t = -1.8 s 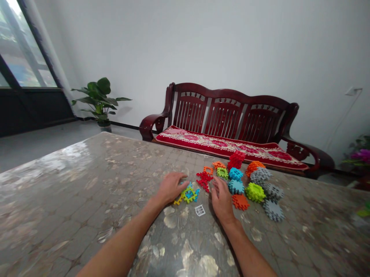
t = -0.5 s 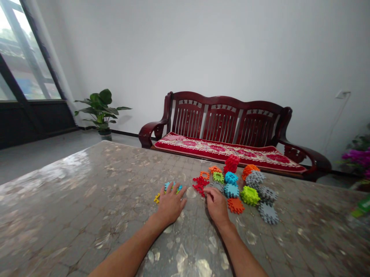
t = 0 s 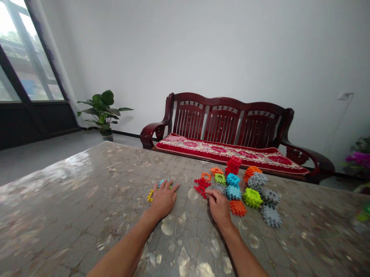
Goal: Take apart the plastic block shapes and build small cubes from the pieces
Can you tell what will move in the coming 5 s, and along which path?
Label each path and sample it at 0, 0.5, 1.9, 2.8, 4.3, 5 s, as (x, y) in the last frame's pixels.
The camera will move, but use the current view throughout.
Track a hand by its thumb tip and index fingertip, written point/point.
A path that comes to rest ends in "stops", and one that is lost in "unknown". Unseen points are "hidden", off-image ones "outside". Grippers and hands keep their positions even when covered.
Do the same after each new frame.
bunch of yellow, green and blue tiles: (157, 190) (136, 188) (141, 187) stops
light blue tile stack: (234, 192) (234, 192) (225, 190) (201, 189) stops
flat orange tiles: (238, 208) (238, 208) hidden (210, 208) stops
left hand: (174, 193)/(179, 185) (152, 185)/(159, 178) (219, 197)/(218, 185) (192, 178)/(194, 172) (186, 187)/(188, 184) (186, 187)/(189, 184)
right hand: (211, 196)/(205, 193) (210, 197)/(207, 185) (226, 191)/(229, 184) (208, 188)/(209, 175) (231, 186)/(231, 174) (230, 184)/(231, 176)

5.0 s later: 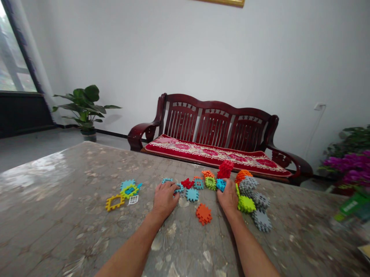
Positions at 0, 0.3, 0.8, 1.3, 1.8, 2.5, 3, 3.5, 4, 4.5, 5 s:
bright blue tile stack: (221, 185) (222, 189) (196, 189) (184, 203) (187, 203) (186, 204) (184, 198) (174, 200) (174, 201) (158, 189) (158, 189)
lime green tile stack: (246, 204) (246, 204) (246, 204) (246, 204) (246, 204) (246, 204) hidden hidden hidden (213, 197) (193, 194)
left hand: (176, 193)/(180, 189) (176, 193)/(180, 189) (176, 186)/(178, 180) (180, 187)/(181, 177) (184, 195)/(186, 190) (170, 184)/(172, 174) (195, 210)/(197, 196) (175, 188)/(176, 186) (171, 191)/(174, 186) (171, 191)/(176, 185) (184, 193)/(185, 182)
right hand: (222, 189)/(223, 181) (221, 193)/(224, 184) (197, 190)/(201, 181) (195, 194)/(191, 182) (200, 193)/(197, 186) (224, 194)/(226, 182) (240, 204)/(237, 195) (238, 206)/(236, 194) (240, 207)/(236, 198) (209, 200)/(209, 191) (201, 184)/(201, 181)

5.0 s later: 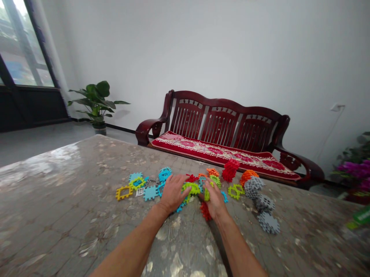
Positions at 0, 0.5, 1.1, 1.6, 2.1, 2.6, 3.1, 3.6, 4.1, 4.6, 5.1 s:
lime green tile stack: (199, 189) (201, 186) (199, 201) stops
gray solid tile stack: (269, 223) (269, 223) (269, 223) (267, 223) (223, 216) (219, 218) (220, 211) (205, 191) (203, 192) (202, 192) (211, 206)
gray window tile stack: (264, 203) (264, 203) (264, 203) (263, 202) (215, 200) (210, 205) (204, 196) (186, 173) (182, 175) (192, 188) (194, 195)
left hand: (189, 188)/(190, 178) (182, 183)/(186, 179) (187, 183)/(187, 173) (192, 192)/(193, 187) (209, 215)/(212, 194) (207, 214)/(210, 196) (202, 200)/(206, 193) (188, 174)/(188, 170) (184, 174)/(185, 172) (195, 191)/(194, 186) (191, 180)/(192, 178)
right hand: (206, 181)/(206, 178) (210, 181)/(209, 175) (229, 185)/(229, 176) (270, 203)/(267, 199) (220, 206)/(220, 192) (216, 229)/(216, 197) (218, 206)/(216, 199) (207, 184)/(209, 180) (205, 190)/(203, 180) (201, 197)/(200, 186) (242, 189)/(249, 182)

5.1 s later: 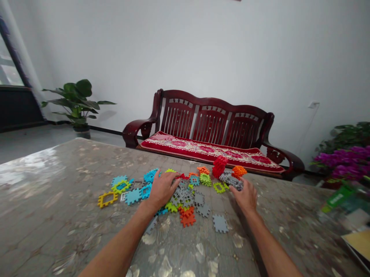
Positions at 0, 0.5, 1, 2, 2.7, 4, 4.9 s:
red tile stack: (219, 167) (219, 167) (218, 166) (205, 189) (207, 190) (162, 181) (153, 185)
orange tile stack: (239, 172) hidden hidden (235, 172) (221, 194) (184, 183) (187, 192)
left hand: (180, 180)/(181, 178) (175, 180)/(178, 180) (176, 182)/(179, 183) (191, 195)/(192, 183) (204, 213)/(206, 181) (160, 189)/(167, 170) (153, 213)/(157, 178)
right hand: (231, 185)/(238, 177) (231, 156)/(229, 154) (219, 155)/(217, 163) (231, 165)/(230, 169) (220, 183)/(220, 179) (186, 171)/(188, 166) (187, 193)/(193, 183)

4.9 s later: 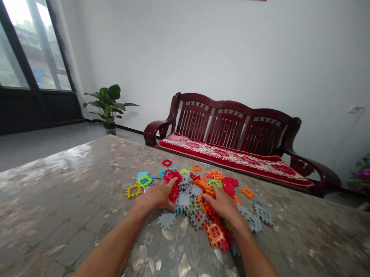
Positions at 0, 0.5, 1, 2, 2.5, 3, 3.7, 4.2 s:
gray frame tile stack: (254, 217) (254, 217) (254, 217) (254, 217) (250, 215) (240, 214) (234, 201) (211, 183)
red tile stack: (173, 183) (177, 183) (181, 183) hidden hidden hidden hidden hidden
orange tile stack: (205, 194) (204, 190) (204, 185) hidden hidden hidden hidden hidden
left hand: (172, 210)/(176, 177) (179, 213)/(184, 179) (186, 202)/(189, 177) (200, 198)/(203, 186) (217, 209)/(221, 201) (232, 225)/(227, 195) (227, 206)/(226, 197) (202, 185)/(207, 175)

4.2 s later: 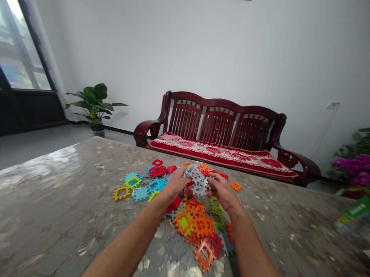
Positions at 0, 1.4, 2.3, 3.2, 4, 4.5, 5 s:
left hand: (190, 182)/(196, 173) (200, 167)/(195, 158) (204, 185)/(210, 167) (168, 175)/(174, 172) (174, 173)/(178, 172) (153, 166)/(156, 164) (175, 177)/(177, 169)
right hand: (207, 178)/(207, 175) (223, 174)/(224, 171) (207, 177)/(210, 167) (203, 176)/(201, 169) (197, 180)/(196, 173) (203, 168)/(203, 169) (220, 172)/(215, 173)

